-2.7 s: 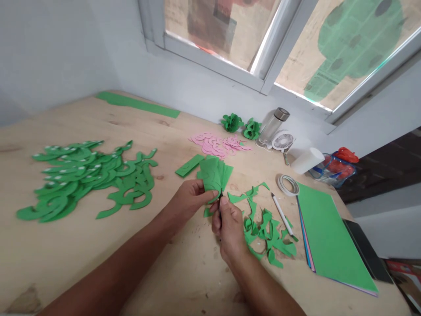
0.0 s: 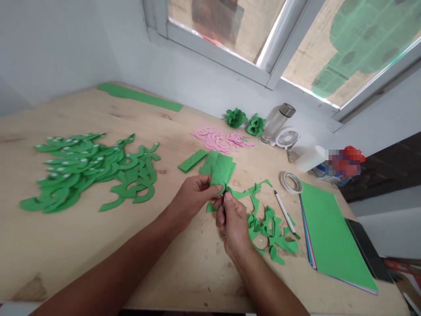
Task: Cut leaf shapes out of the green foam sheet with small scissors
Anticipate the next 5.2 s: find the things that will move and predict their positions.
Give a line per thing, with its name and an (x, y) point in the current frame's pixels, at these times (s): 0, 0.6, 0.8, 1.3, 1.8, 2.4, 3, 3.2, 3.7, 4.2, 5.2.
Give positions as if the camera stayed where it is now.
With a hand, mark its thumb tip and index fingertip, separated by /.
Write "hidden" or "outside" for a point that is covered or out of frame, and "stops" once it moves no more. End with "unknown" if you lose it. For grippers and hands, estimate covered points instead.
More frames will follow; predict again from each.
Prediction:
left hand: (229, 188)/(219, 198) (230, 187)/(220, 198) (228, 187)/(218, 195) (225, 187)/(215, 194) (225, 188)/(214, 195) (225, 187)/(214, 195) (224, 185)/(214, 189) stops

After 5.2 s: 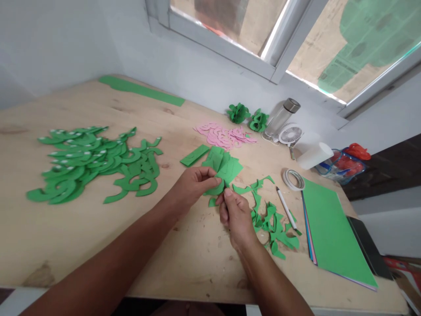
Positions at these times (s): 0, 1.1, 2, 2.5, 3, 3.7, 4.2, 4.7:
green foam piece with traced leaf outlines: (226, 174) (227, 175) (221, 172) (228, 182) (226, 185) (224, 173) (228, 177) (222, 170)
small dark scissors: (225, 193) (225, 194) (231, 194) (244, 190) (242, 189) (248, 199) (240, 197) (237, 203)
left hand: (224, 180)/(215, 186) (224, 180)/(216, 187) (222, 173)/(215, 174) (235, 188)/(224, 187) (232, 186)/(220, 186) (228, 176)/(215, 176) (232, 181)/(223, 179) (227, 173)/(218, 170)
right hand: (225, 186)/(217, 205) (225, 187)/(217, 206) (233, 184)/(222, 200) (232, 186)/(234, 190) (229, 188)/(231, 192) (255, 190)/(241, 189) (242, 189)/(232, 190) (239, 194)/(228, 197)

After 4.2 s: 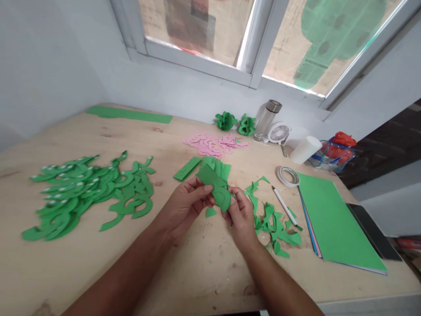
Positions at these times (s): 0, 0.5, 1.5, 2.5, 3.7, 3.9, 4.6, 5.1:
green foam piece with traced leaf outlines: (216, 185) (209, 180) (216, 189) stops
small dark scissors: (232, 202) (229, 209) (230, 202) (229, 220) (227, 225) stops
left hand: (219, 188)/(213, 188) (213, 182)/(206, 180) (222, 192)/(215, 191) (226, 196)/(215, 194) stops
right hand: (230, 194)/(224, 196) (229, 200)/(221, 204) (223, 198)/(219, 203) (224, 198)/(217, 203) (223, 196)/(224, 212) (224, 196)/(224, 210) (223, 198)/(225, 215) (221, 197)/(224, 212)

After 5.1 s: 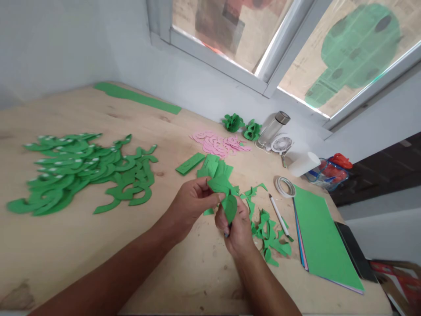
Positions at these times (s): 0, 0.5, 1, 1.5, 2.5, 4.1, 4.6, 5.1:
green foam piece with traced leaf outlines: (224, 192) (225, 193) (224, 194) (222, 194) (220, 196) (215, 197) stops
small dark scissors: (228, 227) (228, 228) (228, 228) (227, 224) (225, 199) (223, 202) stops
left hand: (232, 199)/(223, 196) (232, 198)/(224, 197) (231, 195)/(222, 195) (227, 191)/(221, 195) (228, 191)/(218, 194) (225, 193)/(212, 195) (223, 192)/(213, 194) unknown
right hand: (227, 199)/(225, 213) (226, 198)/(224, 212) (226, 197)/(221, 209) (225, 197)/(220, 204) (227, 196)/(224, 209) (225, 198)/(221, 211) (224, 198)/(221, 211) (223, 199)/(221, 215)

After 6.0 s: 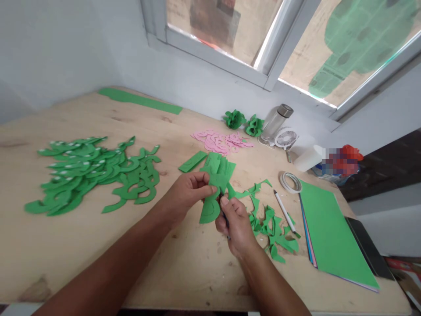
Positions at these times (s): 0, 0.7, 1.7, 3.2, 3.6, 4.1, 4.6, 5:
small dark scissors: (222, 202) (222, 206) (224, 209) stops

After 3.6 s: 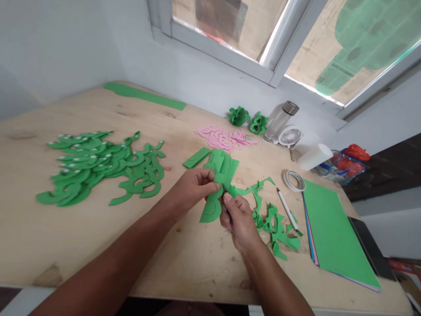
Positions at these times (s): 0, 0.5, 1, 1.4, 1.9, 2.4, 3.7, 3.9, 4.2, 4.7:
green foam piece with traced leaf outlines: (216, 195) (216, 195) (216, 196) (218, 196) (218, 198) (219, 200) (213, 207) stops
left hand: (223, 187)/(213, 189) (223, 187)/(214, 190) (225, 188)/(216, 190) (225, 186)/(215, 187) (226, 186)/(216, 187) (227, 190)/(218, 190) (224, 191)/(217, 192) (222, 193)/(213, 195) (221, 195)/(211, 198) (224, 188)/(218, 193)

